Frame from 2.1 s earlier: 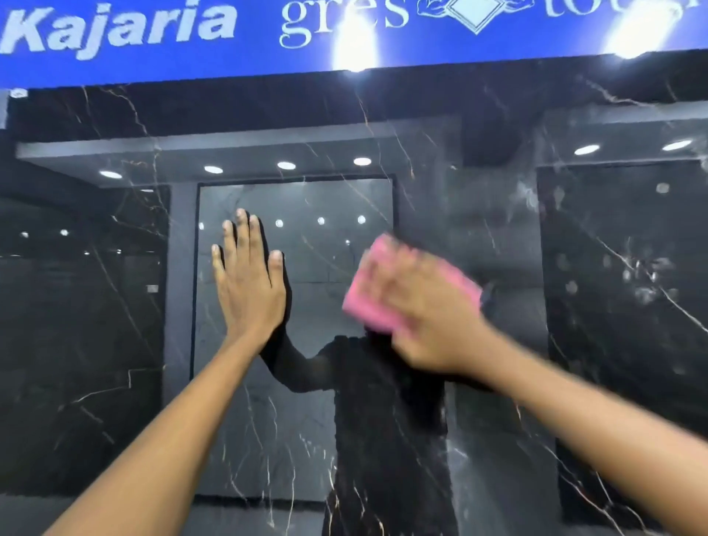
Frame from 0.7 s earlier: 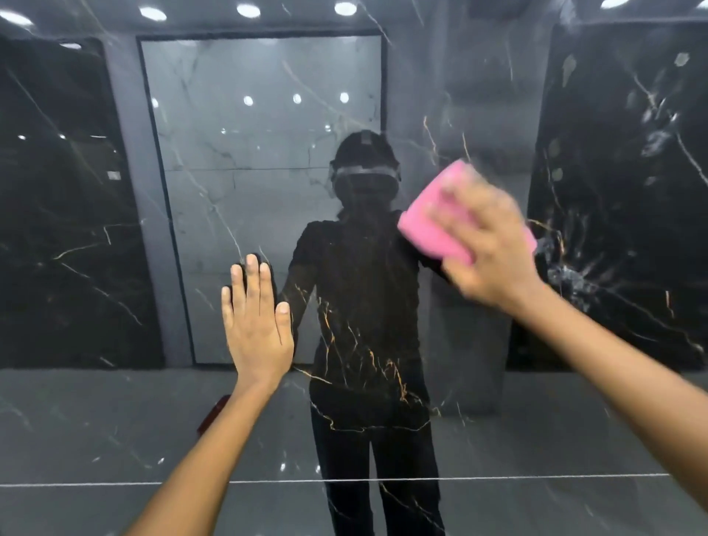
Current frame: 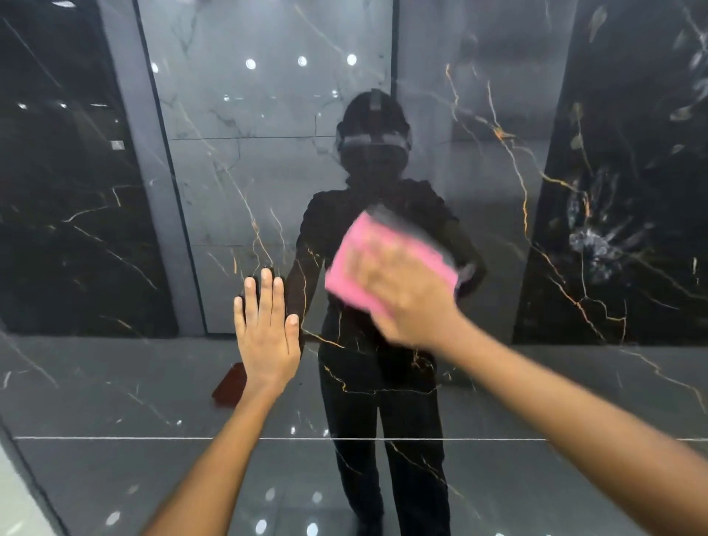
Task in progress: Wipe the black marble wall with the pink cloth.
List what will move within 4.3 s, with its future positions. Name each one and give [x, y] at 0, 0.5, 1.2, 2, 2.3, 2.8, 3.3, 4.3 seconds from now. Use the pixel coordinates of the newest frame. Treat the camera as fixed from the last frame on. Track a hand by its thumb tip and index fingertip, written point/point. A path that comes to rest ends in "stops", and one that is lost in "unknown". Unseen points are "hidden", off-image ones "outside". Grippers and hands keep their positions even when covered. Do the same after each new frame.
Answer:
pink cloth: [387, 265] [387, 235] [382, 415] [495, 303] [440, 435] [436, 411] [444, 427] [597, 257]
left hand: [286, 309]/[267, 272] [286, 313]/[268, 276] [283, 322]/[266, 288] [348, 369]/[339, 335] [347, 371]/[338, 338] [349, 373]/[340, 341] [351, 367]/[342, 335] [431, 318]/[416, 280]
right hand: [383, 312]/[354, 281] [388, 256]/[360, 229] [395, 426]/[354, 416] [484, 333]/[470, 292] [447, 448]/[400, 428] [442, 426]/[407, 404] [443, 439]/[405, 422] [585, 281]/[571, 243]

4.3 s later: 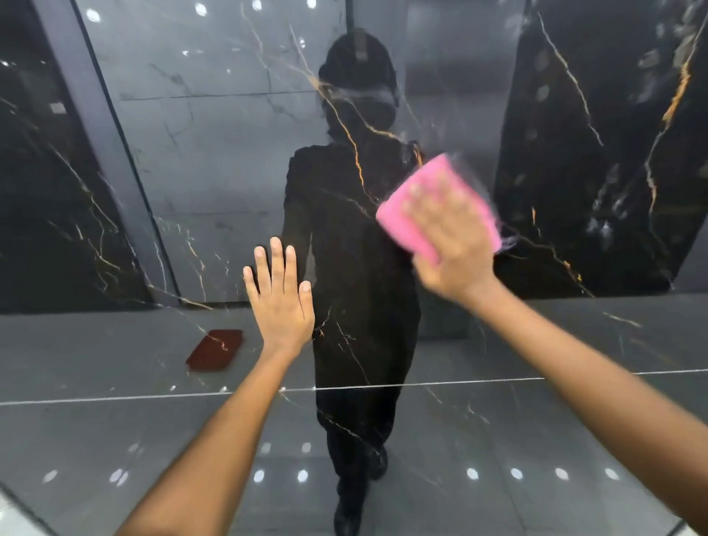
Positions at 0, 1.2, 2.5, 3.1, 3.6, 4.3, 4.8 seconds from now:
pink cloth: [438, 210] [396, 312] [404, 82] outside outside outside outside
left hand: [297, 277]/[278, 241] [297, 279]/[279, 243] [257, 45]/outside [256, 47]/outside outside outside outside
right hand: [430, 235]/[414, 197] [400, 326]/[360, 315] [410, 85]/[378, 41] outside outside outside outside

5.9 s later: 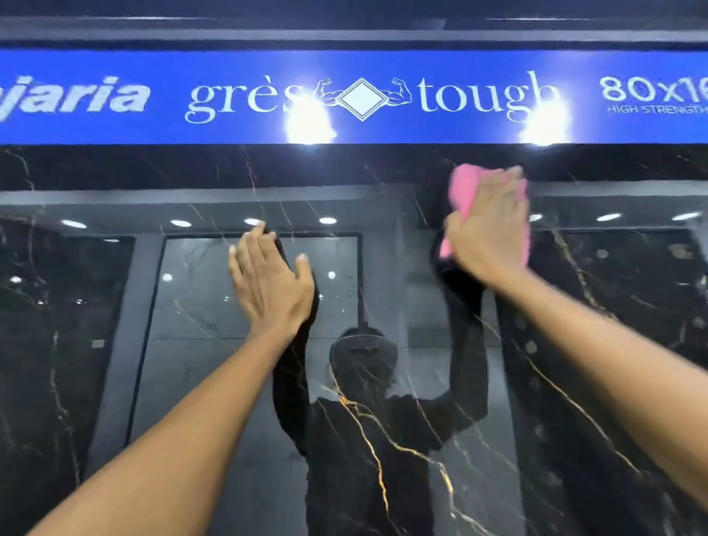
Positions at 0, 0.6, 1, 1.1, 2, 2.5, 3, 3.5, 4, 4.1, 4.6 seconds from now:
pink cloth: [487, 214] [470, 184] [537, 204] [455, 292] [538, 292] [570, 374] [580, 450] [598, 518] outside outside outside
left hand: [306, 252]/[284, 233] [370, 259]/[348, 222] [371, 258]/[349, 221] [369, 258]/[349, 222] [389, 439]/[364, 390] [387, 447]/[364, 397] [385, 446]/[364, 398] outside outside outside outside
right hand: [447, 231]/[473, 191] [435, 201]/[443, 157] [496, 231]/[503, 183] [447, 330]/[422, 276] [522, 337]/[507, 285] [563, 400]/[537, 348] [575, 478]/[539, 432] outside/[556, 503] outside outside/[584, 519] outside

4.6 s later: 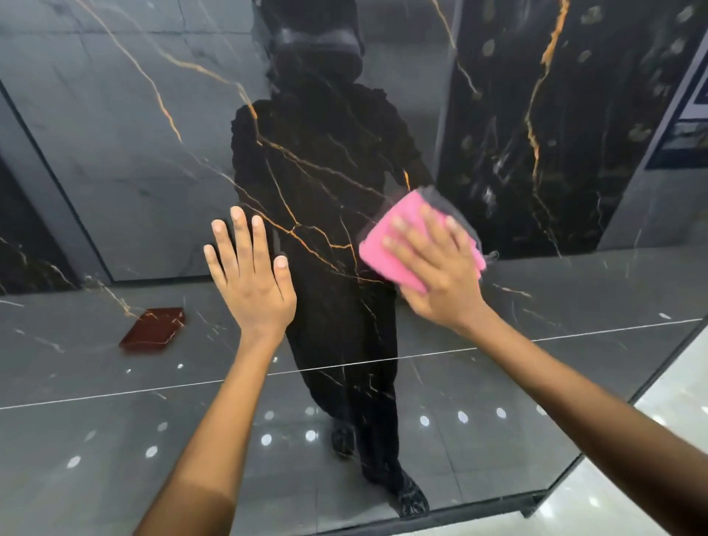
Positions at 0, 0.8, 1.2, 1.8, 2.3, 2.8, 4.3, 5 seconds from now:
pink cloth: [420, 241] [447, 333] [443, 272] [434, 280] [455, 203] [471, 98] outside outside
left hand: [270, 247]/[241, 211] [341, 279]/[316, 245] [341, 277]/[314, 244] [346, 240]/[331, 207] [333, 59]/outside [336, 60]/outside outside outside
right hand: [407, 271]/[385, 237] [443, 330]/[414, 309] [427, 298]/[405, 273] [428, 281]/[401, 260] [438, 225]/[408, 196] [451, 149]/[425, 97] outside outside

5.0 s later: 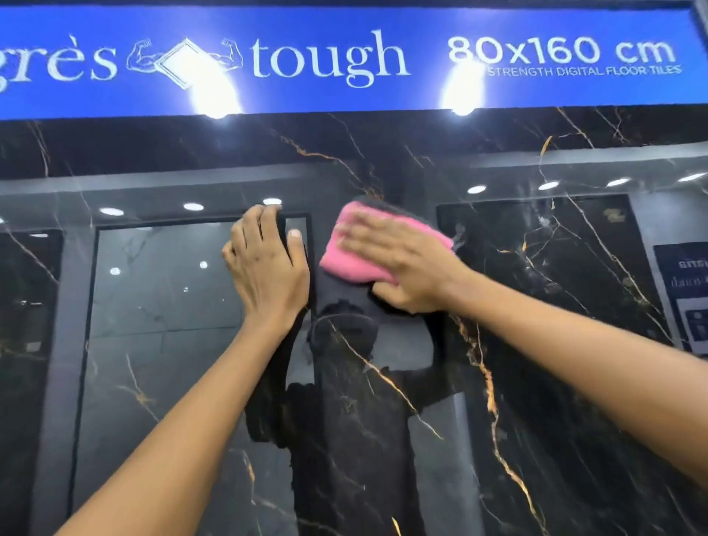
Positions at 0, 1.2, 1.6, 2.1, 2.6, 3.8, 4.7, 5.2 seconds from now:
pink cloth: [384, 245] [524, 147] [484, 128] [583, 147] [612, 151] [522, 233] [519, 328] [544, 388]
left hand: [289, 226]/[273, 202] [309, 208]/[286, 170] [308, 208]/[287, 170] [396, 185]/[379, 156] [444, 202]/[409, 168] [435, 209]/[411, 173] [453, 228]/[430, 191] [443, 373]/[416, 331]
right hand: [386, 259]/[367, 213] [485, 144]/[507, 123] [473, 131]/[483, 99] [560, 147]/[580, 131] [588, 152]/[598, 128] [527, 264]/[491, 222] [519, 369]/[474, 322] [549, 445]/[505, 398]

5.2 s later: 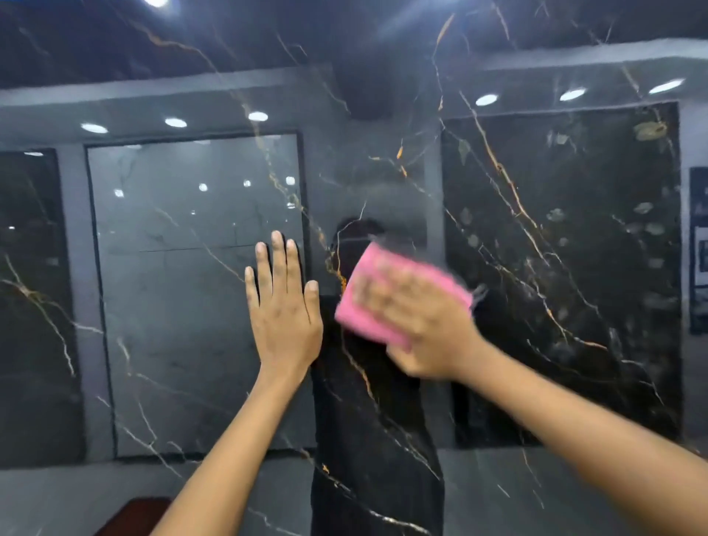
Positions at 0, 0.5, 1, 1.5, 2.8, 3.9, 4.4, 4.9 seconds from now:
pink cloth: [400, 297] [401, 352] [422, 321] [418, 361] [469, 413] [441, 448] [567, 424] [553, 388]
left hand: [305, 280]/[282, 241] [304, 281]/[280, 242] [302, 282]/[281, 242] [304, 283]/[283, 244] [312, 460]/[296, 419] [312, 456]/[297, 417] [388, 485]/[379, 441] [391, 490]/[379, 449]
right hand: [395, 345]/[360, 305] [393, 385]/[354, 348] [416, 375]/[381, 337] [411, 399]/[375, 356] [465, 425]/[436, 392] [431, 480]/[411, 434] [545, 463]/[544, 406] [538, 413]/[542, 362]

